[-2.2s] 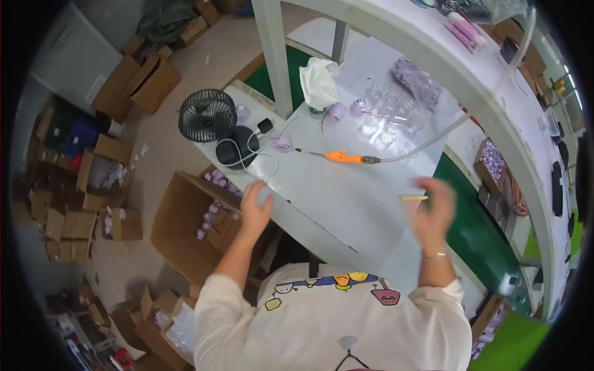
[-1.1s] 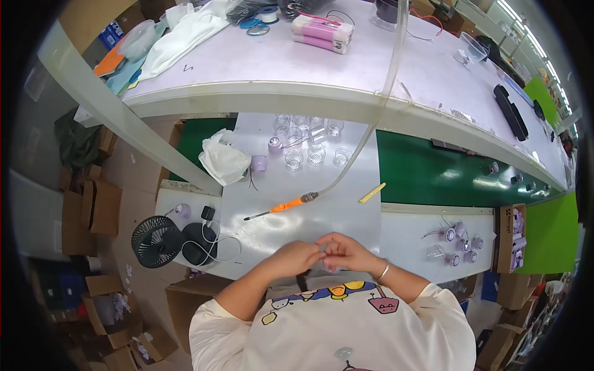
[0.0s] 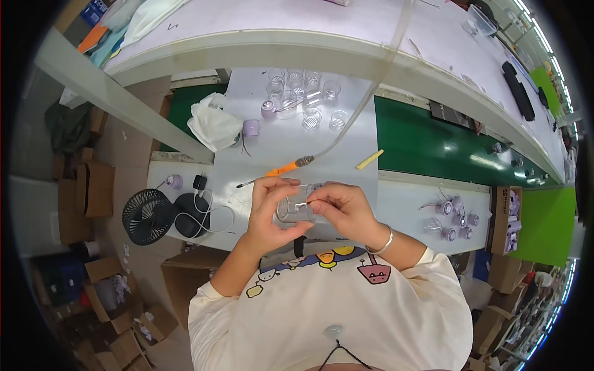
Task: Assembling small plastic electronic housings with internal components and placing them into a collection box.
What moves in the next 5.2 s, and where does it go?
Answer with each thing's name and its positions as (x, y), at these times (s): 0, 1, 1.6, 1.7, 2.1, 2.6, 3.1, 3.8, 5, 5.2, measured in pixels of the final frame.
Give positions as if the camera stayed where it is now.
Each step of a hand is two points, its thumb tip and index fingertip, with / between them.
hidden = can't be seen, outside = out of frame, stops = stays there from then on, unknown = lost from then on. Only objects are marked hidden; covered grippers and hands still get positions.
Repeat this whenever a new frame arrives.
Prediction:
yellow utility knife: (369, 160) (369, 160) (369, 160) (369, 160) (369, 160) (369, 160) (369, 160) (367, 164) (491, 72) (477, 60)
purple housing with wires: hidden (328, 229) (342, 229) (342, 232) (341, 245) (337, 225) (365, 189) (420, 146) hidden hidden
purple housing with wires: (268, 109) (268, 109) (268, 109) (268, 109) (268, 109) (268, 109) (268, 109) (268, 109) (327, 214) (342, 213)
clear plastic cup: (295, 206) (299, 241) (321, 236) (321, 237) (326, 245) (346, 215) (357, 196) (411, 150) hidden hidden
left hand: (310, 222)/(298, 190) (269, 231)/(284, 223) (293, 219)/(304, 216) (286, 220)/(298, 220) (286, 256)/(302, 227) (360, 236)/(335, 211) (344, 167)/(348, 172) (277, 125)/(257, 108) (312, 204)/(325, 199) (325, 200)/(340, 194)
right hand: (314, 204)/(310, 201) (333, 237)/(318, 208) (336, 237)/(337, 210) (334, 234)/(339, 210) (355, 237)/(333, 206) (357, 201)/(325, 188) (366, 212)/(362, 175) (354, 175)/(360, 155) (495, 93)/(501, 81) (495, 78)/(503, 59)

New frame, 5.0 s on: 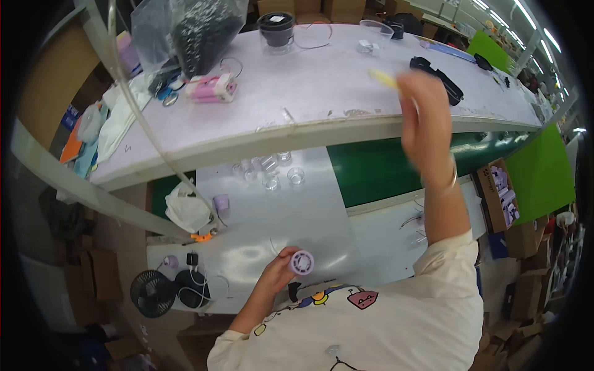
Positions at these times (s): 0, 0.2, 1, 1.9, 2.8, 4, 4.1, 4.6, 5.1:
purple housing with wires: (301, 262) (309, 260) (333, 256) (325, 232) (311, 292) (312, 290) (312, 281) (317, 281) (315, 264)
clear plastic cup: (271, 182) (271, 182) (271, 182) (290, 241) (282, 276) (294, 273) (295, 272) (300, 274) (301, 266)
left hand: (287, 257)/(297, 250) (294, 251)/(308, 242) (301, 228)/(310, 236) (288, 238)/(289, 222) (296, 284)/(278, 254) (283, 264)/(292, 249) (280, 261)/(291, 248) (267, 271)/(296, 237) (300, 277)/(306, 246)
right hand: (397, 101)/(398, 86) (386, 89)/(388, 65) (319, 243)/(318, 245) (307, 230)/(307, 231) (301, 270)/(297, 270) (312, 262)/(301, 249) (316, 277)/(296, 250) (306, 276)/(298, 247) (316, 250)/(296, 238)

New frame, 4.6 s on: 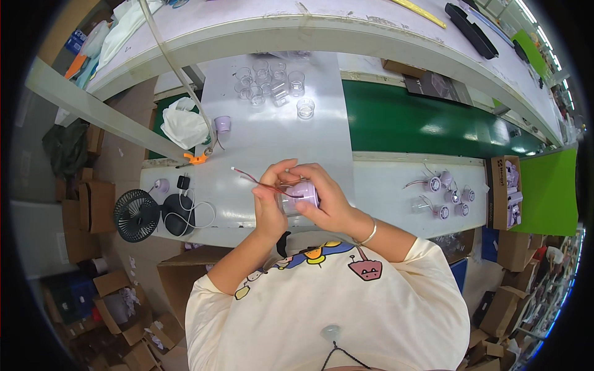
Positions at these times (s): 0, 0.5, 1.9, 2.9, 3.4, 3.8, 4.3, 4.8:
purple housing with wires: (304, 196) (306, 180) (370, 118) (391, 103) (391, 103) hidden hidden hidden
purple housing with wires: (223, 123) (223, 123) (223, 123) (223, 123) (232, 135) (240, 145) (267, 188) (282, 214)
clear plastic cup: (290, 200) (293, 190) hidden (378, 99) (378, 99) hidden hidden hidden
bunch of clear plastic cups: (271, 83) (271, 83) hidden (295, 133) (283, 138) stops
left hand: (252, 189)/(293, 161) (289, 203)/(302, 174) (256, 99)/(243, 95) (288, 137)/(280, 128) (237, 138)/(227, 125) (224, 145)/(244, 133) (252, 180)/(274, 176) (263, 196)/(289, 204)
right hand: (296, 206)/(293, 172) (313, 179)/(293, 164) (363, 123)/(379, 112) (305, 137)/(311, 121) (303, 100)/(303, 93) (334, 181)/(333, 178) (294, 199)/(295, 175) (280, 235)/(270, 201)

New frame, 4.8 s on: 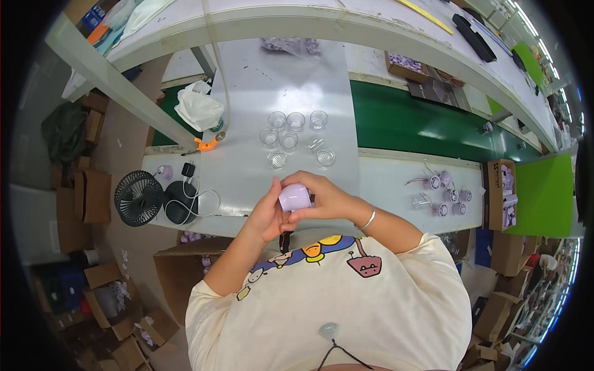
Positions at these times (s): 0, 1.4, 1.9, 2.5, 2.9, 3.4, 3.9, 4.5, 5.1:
purple housing with wires: (294, 198) (319, 187) (309, 201) (318, 185) (301, 191) (302, 193) (316, 186) (396, 130) hidden
clear plastic cup: (277, 160) (291, 182) (290, 184) (290, 188) (283, 191) (288, 191) hidden hidden hidden
left hand: (275, 179)/(301, 189) (305, 199)/(293, 166) (295, 195)/(300, 174) (258, 172)/(282, 160) (273, 200)/(283, 159) (278, 193)/(292, 162) (308, 160)/(307, 162) (276, 217)/(254, 211) (304, 207)/(280, 194)
right hand: (292, 218)/(284, 183) (311, 181)/(308, 178) (295, 196)/(290, 190) (307, 194)/(309, 177) (307, 204)/(298, 168) (314, 183)/(294, 169) (323, 172)/(309, 172) (362, 116)/(376, 100) (290, 143)/(280, 128)

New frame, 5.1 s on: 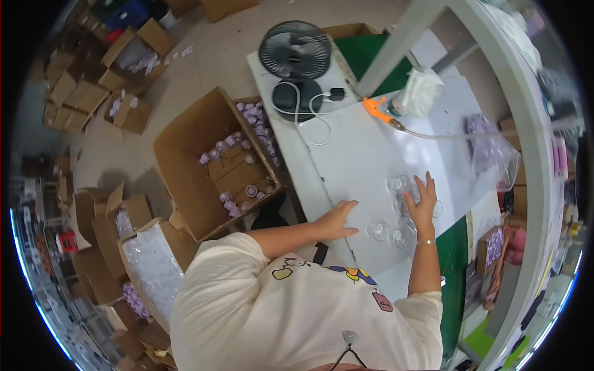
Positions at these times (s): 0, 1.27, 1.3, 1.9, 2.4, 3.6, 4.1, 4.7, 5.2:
orange air blow gun: (376, 109) (404, 130) (404, 130) (394, 146) (386, 157) (353, 245) (365, 239) (376, 199) (380, 197)
pair of purple wired housings: hidden (270, 197) (271, 196) (280, 192) (267, 198) (315, 168) (394, 170) stops
pair of purple wired housings: (228, 201) (228, 201) (228, 201) (228, 201) (228, 201) (228, 201) (228, 201) (231, 197) (241, 182)
left hand: (353, 231)/(355, 203) (270, 196)/(262, 192) (272, 195)/(265, 191) (286, 189)/(279, 184) (274, 198)/(272, 196) (320, 159)/(322, 155) (296, 159)/(298, 154) (246, 204)/(231, 201) (252, 187)/(241, 184)
right hand: (406, 192)/(417, 178) (418, 151)/(417, 127) (417, 153)/(416, 128) (415, 167)/(412, 137) (404, 177)/(404, 158) (353, 262)/(365, 248) (370, 257)/(382, 242) (385, 218)/(389, 200) (394, 211)/(394, 189)

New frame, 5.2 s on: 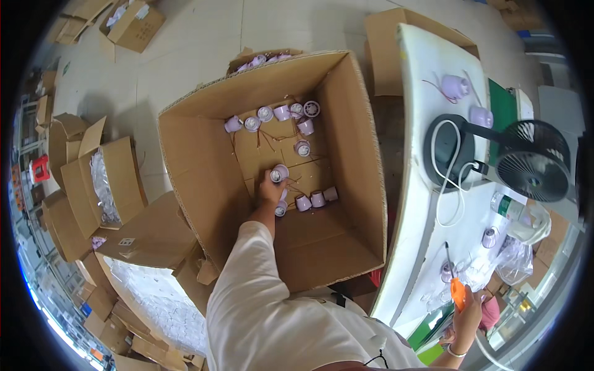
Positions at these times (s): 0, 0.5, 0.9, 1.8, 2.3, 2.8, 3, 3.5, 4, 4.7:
orange air blow gun: (459, 294) (425, 296) (431, 325) (424, 321) (435, 313) (441, 321) (443, 320) (440, 323) (444, 323) (443, 329)
pair of purple wired housings: (279, 179) (352, 221) (356, 231) (457, 246) (460, 252) stops
pair of purple wired housings: (303, 137) (303, 137) (303, 137) (303, 137) (303, 137) (303, 137) (298, 156) (304, 125) (306, 174) (416, 286)
left hand: (286, 181)/(272, 172) (345, 206)/(336, 179) (329, 188)/(345, 193) (447, 255)/(451, 229) (287, 153)/(281, 148) (307, 162)/(296, 148) (301, 164)/(289, 150) (307, 136)/(296, 119) (302, 175)/(290, 166) (370, 206)/(392, 221)
right hand: (459, 305)/(468, 287) (426, 306)/(437, 296) (425, 339)/(434, 325) (417, 330)/(431, 322) (430, 324)/(442, 319) (435, 331)/(444, 325) (437, 330)/(447, 323) (434, 333)/(442, 326) (434, 333)/(443, 324) (434, 342)/(444, 330)

